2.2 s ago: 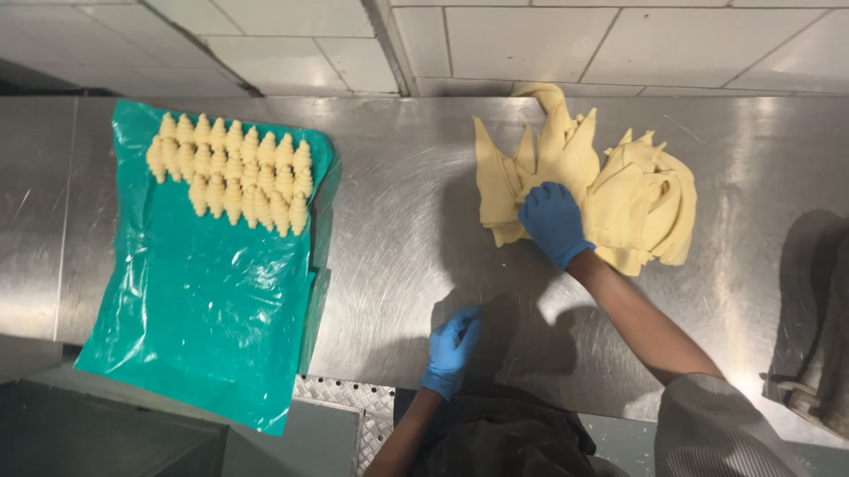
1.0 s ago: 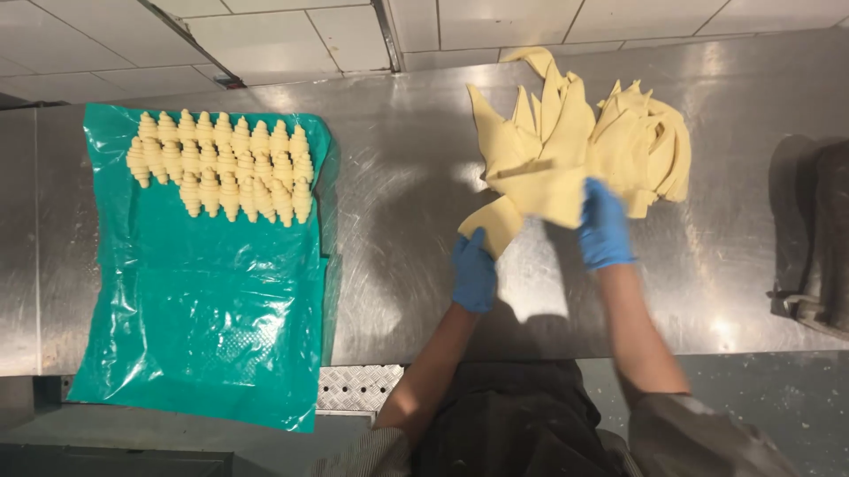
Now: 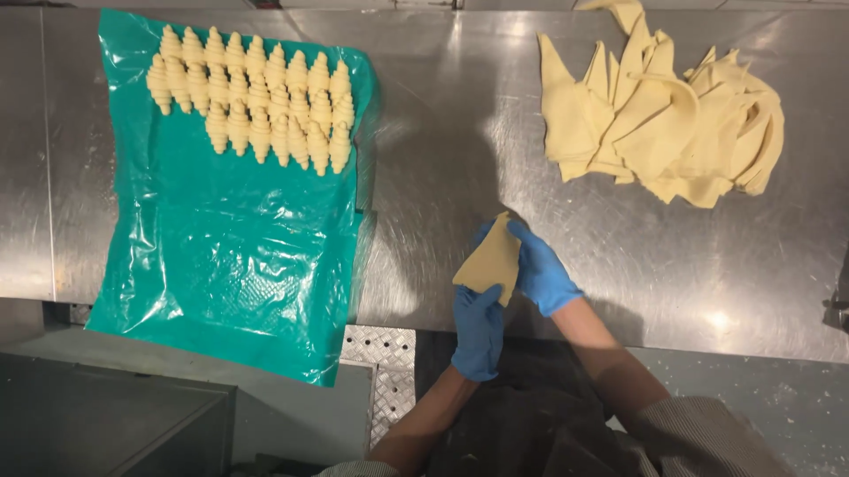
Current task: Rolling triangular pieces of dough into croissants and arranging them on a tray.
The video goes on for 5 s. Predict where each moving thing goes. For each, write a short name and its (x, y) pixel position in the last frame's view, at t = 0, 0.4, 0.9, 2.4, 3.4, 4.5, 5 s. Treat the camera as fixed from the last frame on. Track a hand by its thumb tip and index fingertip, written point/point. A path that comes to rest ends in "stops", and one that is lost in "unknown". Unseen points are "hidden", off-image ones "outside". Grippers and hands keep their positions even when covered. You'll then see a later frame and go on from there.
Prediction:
pale yellow croissant dough piece: (492, 261) (484, 249) (482, 244) (478, 214) (481, 223) (480, 215) (477, 207)
left hand: (496, 289)/(487, 263) (494, 317)/(496, 306) (525, 318)/(493, 270) (500, 303)/(455, 258) (507, 343)/(485, 294) (503, 318)/(486, 273) (496, 283)/(477, 242)
right hand: (511, 225)/(490, 227) (478, 226)/(471, 220) (475, 216)/(468, 214) (501, 234)/(508, 201) (497, 332)/(500, 294) (499, 309)/(493, 274) (493, 272)/(487, 240)

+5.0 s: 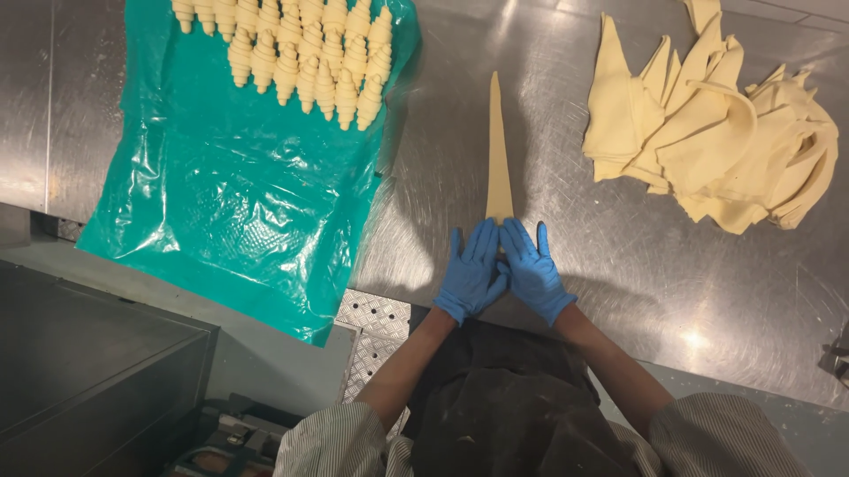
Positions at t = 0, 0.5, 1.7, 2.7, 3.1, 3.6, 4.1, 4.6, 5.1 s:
pale yellow croissant dough piece: (499, 192) (499, 204) (511, 209) (564, 252) stops
left hand: (504, 273)/(493, 228) (493, 251)/(497, 229) (502, 214)/(507, 192) (548, 255)/(564, 236) (553, 263)/(566, 238) (550, 254)/(565, 233) (558, 255)/(576, 238) stops
right hand: (502, 261)/(503, 228) (505, 250)/(507, 232) (517, 225)/(520, 164) (578, 261)/(577, 206) (578, 260)/(576, 214) (580, 263)/(584, 212) (577, 266)/(579, 208) (593, 260)/(600, 205) (594, 264)/(595, 244)

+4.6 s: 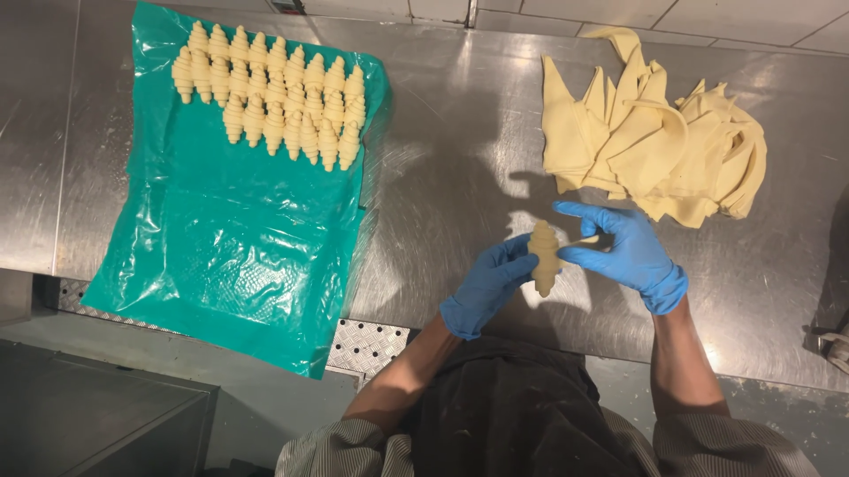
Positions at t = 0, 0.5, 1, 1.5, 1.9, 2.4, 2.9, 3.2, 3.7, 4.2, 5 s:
pale yellow croissant dough piece: (543, 256) (542, 253) (538, 249) (542, 247) (542, 243) (540, 240) (537, 244) (521, 239) (464, 221) (202, 123) (216, 109)
left hand: (530, 257)/(544, 239) (532, 258)/(546, 241) (533, 257)/(547, 238) (532, 257)/(545, 233) (531, 254)/(543, 228) (528, 246)/(542, 224) (519, 243)/(538, 227) (500, 236)/(526, 227) (442, 217)/(474, 208) (207, 126)/(195, 112) (222, 119)/(204, 104)
right hand: (563, 258)/(561, 208) (564, 261)/(562, 242) (562, 254)/(569, 254) (569, 248)/(571, 250) (577, 248)/(573, 240) (571, 244)/(568, 229) (565, 241)/(561, 225) (547, 238)/(543, 225) (479, 226)/(476, 205) (450, 231)/(457, 190) (462, 236)/(476, 198)

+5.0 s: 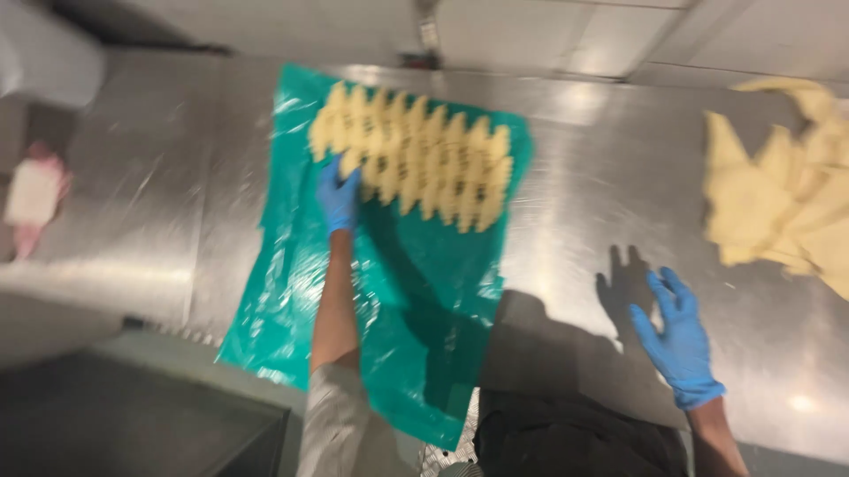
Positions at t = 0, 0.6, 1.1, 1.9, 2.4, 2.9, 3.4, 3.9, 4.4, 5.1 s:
pale yellow croissant dough piece: outside outside outside (690, 349) (640, 339) (622, 333) (623, 327) (626, 304) (628, 299) (625, 306)
left hand: (356, 171)/(339, 155) (559, 300)/(561, 270) (704, 354)/(701, 327) (672, 355)/(685, 342) (618, 370)/(626, 361) (602, 388)/(586, 396) (663, 416)/(642, 358) (662, 415)/(641, 359) (666, 416)/(644, 360) (631, 399)/(591, 339)
right hand: (633, 312)/(653, 272) (818, 278)/outside outside (744, 361)/(720, 337) (653, 311)/(642, 305) (622, 299)/(618, 291) (621, 288)/(615, 284) (634, 220)/(619, 220) (626, 169)/(615, 175) (649, 371)/(662, 337)

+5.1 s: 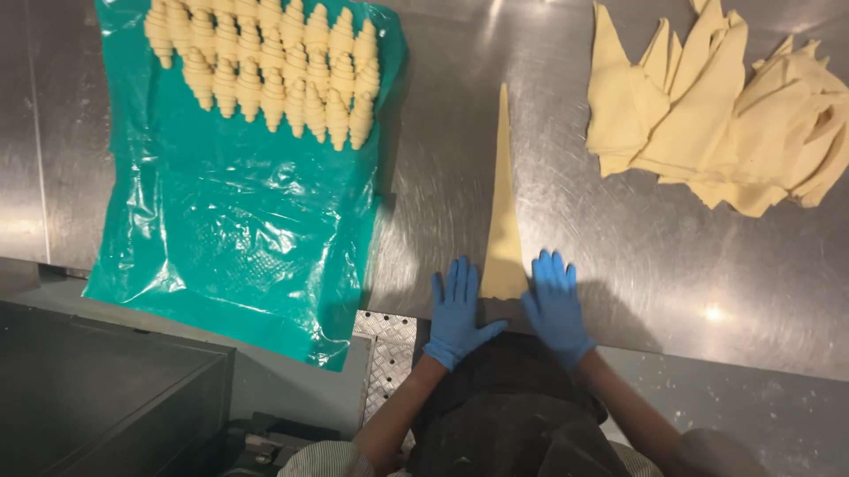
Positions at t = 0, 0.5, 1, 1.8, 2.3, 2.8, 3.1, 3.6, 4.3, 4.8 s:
pale yellow croissant dough piece: (504, 232) (504, 232) (504, 232) (504, 231) (504, 224) (505, 224) (503, 225) (504, 231) (506, 215) (529, 230)
left hand: (506, 323)/(470, 266) (505, 331)/(477, 275) (512, 335)/(481, 271) (502, 352)/(501, 300) (505, 315)/(500, 275) (511, 318)/(501, 274) (507, 300)/(499, 263) (499, 275)/(502, 253) (508, 269)/(517, 227) (519, 238)/(521, 212)
right hand: (523, 295)/(537, 261) (510, 319)/(529, 280) (508, 317)/(529, 274) (498, 335)/(509, 302) (498, 314)/(511, 272) (506, 309)/(510, 271) (511, 293)/(513, 268) (514, 279)/(515, 265) (516, 261)/(519, 244) (534, 256)/(539, 184)

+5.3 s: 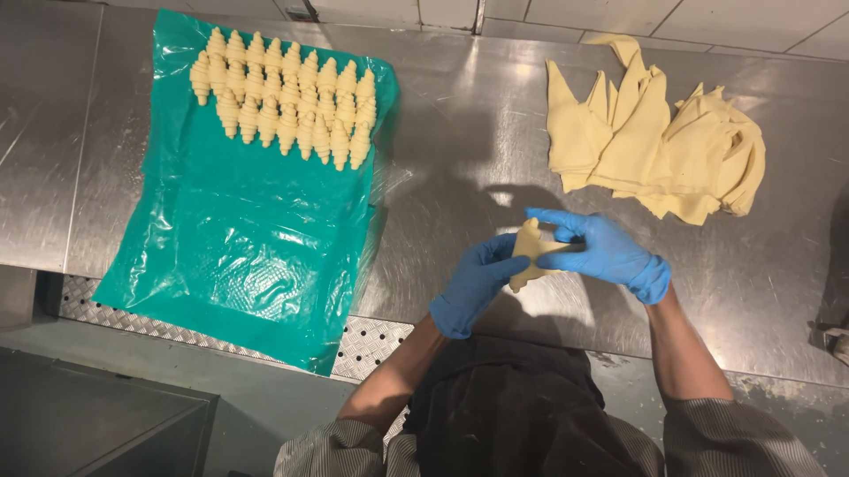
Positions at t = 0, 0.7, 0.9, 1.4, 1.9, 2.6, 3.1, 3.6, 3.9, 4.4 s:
left hand: (521, 262)/(528, 239) (529, 260)/(540, 243) (533, 265)/(543, 246) (529, 255)/(536, 235) (532, 257)/(542, 235) (532, 253)/(544, 232) (526, 246)/(536, 226) (529, 244)/(543, 228) stops
right hand: (546, 265)/(530, 212) (560, 261)/(552, 215) (556, 259)/(548, 216) (563, 253)/(554, 208) (556, 251)/(548, 204) (554, 244)/(546, 203) (563, 241)/(558, 198) (556, 242)/(553, 197) (569, 236)/(567, 195) (565, 235)/(566, 197)

